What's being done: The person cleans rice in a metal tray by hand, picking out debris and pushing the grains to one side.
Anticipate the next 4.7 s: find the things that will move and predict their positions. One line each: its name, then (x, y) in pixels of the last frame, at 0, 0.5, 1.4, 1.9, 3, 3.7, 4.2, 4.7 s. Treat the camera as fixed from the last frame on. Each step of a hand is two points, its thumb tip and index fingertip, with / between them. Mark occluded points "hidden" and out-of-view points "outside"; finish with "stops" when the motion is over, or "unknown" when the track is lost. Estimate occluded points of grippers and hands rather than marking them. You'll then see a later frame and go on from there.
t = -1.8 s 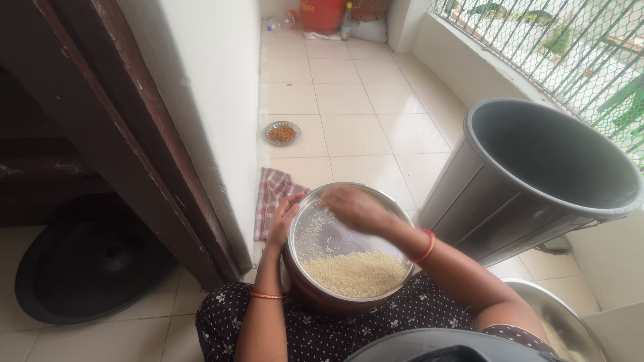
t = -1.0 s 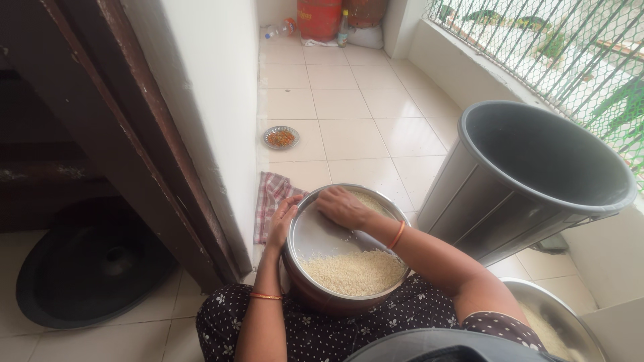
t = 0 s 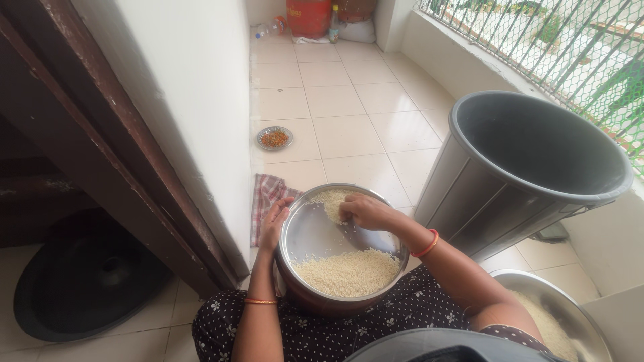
right hand: (353, 214)/(345, 219) (344, 223)/(337, 231) (308, 229)/(300, 226) (324, 209)/(315, 200) (374, 216)/(370, 214) (356, 257)/(354, 255) (339, 208)/(324, 210) (339, 239)/(342, 242)

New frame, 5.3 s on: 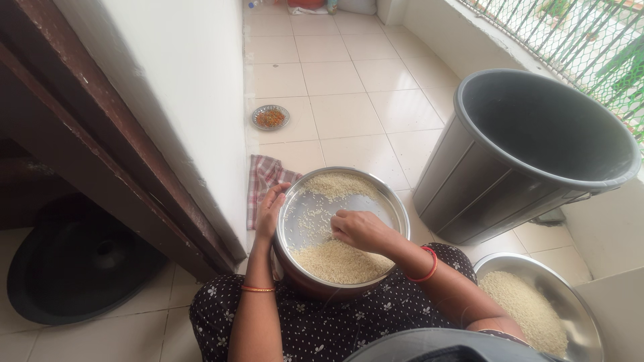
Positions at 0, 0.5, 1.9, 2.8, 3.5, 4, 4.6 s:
right hand: (335, 231)/(341, 232) (337, 231)/(342, 230) (333, 235)/(328, 237) (301, 220)/(305, 215) (339, 205)/(340, 204) (308, 217)/(285, 218) (309, 217)/(300, 220)

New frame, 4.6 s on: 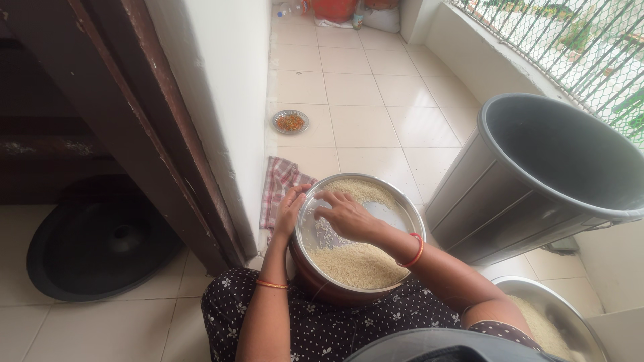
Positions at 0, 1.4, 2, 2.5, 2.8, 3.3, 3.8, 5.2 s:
right hand: (329, 216)/(320, 219) (357, 219)/(343, 218) (351, 233)/(345, 236) (352, 239)/(341, 244) (353, 225)/(341, 217) (371, 226)/(359, 233) (381, 239)/(377, 241) (383, 227)/(366, 215)

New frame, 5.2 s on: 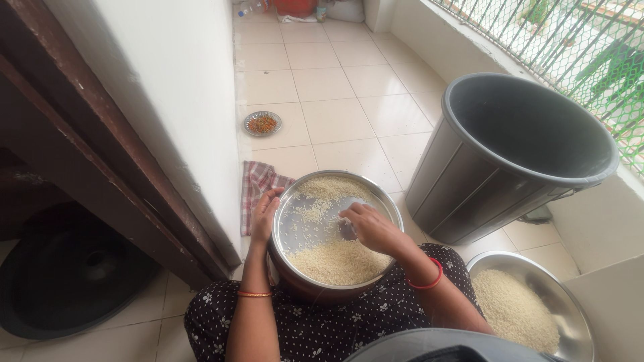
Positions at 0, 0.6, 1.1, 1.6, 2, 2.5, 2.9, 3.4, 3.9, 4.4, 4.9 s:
right hand: (358, 224)/(340, 214) (348, 232)/(331, 230) (355, 229)/(343, 218) (346, 226)/(332, 211) (360, 227)/(342, 221) (354, 229)/(336, 225) (346, 230)/(337, 222) (342, 223)/(340, 215) (347, 216)/(333, 207) (339, 213)/(329, 203) (331, 257)/(323, 254)

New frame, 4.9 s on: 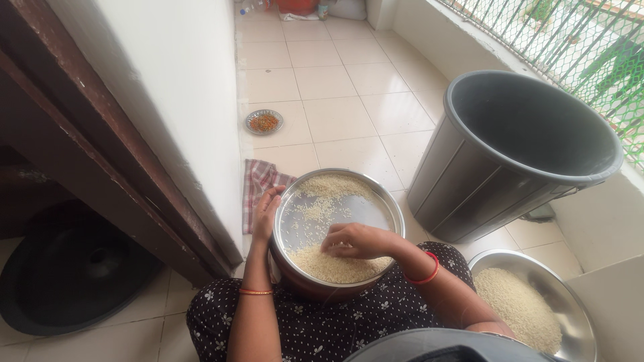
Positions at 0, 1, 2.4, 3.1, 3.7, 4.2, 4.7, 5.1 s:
left hand: (278, 198)/(284, 189) (279, 198)/(284, 190) (341, 231)/(334, 230) (348, 160)/(365, 138) (346, 229)/(343, 229) (335, 226)/(334, 224) (342, 225)/(335, 225) (345, 228)/(342, 224)
right hand: (333, 255)/(326, 253) (378, 205)/(374, 197) (399, 221)/(382, 196) stops

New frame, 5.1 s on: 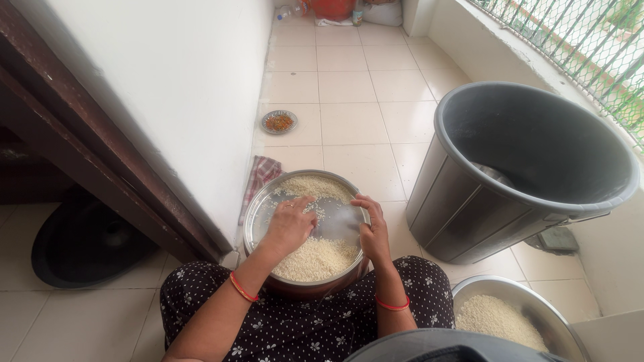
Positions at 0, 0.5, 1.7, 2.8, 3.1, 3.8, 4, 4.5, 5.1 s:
round steel tray of rice: (307, 227) (307, 228) (308, 225) (298, 221) (295, 220) (298, 218) stops
left hand: (313, 229)/(311, 224) (315, 231)/(309, 226) (266, 199)/(270, 188) (246, 207)/(250, 181) (244, 208)/(246, 183) (251, 193)/(254, 175) (251, 190)/(255, 172) (257, 193)/(259, 180) (255, 191)/(257, 179)
right hand: (365, 228)/(350, 205) (365, 227)/(350, 205) (360, 218)/(348, 218) (351, 236)/(341, 231) (348, 232)/(335, 238) (340, 228)/(335, 221) (351, 239)/(346, 246) (344, 228)/(333, 226) (339, 216)/(331, 212)

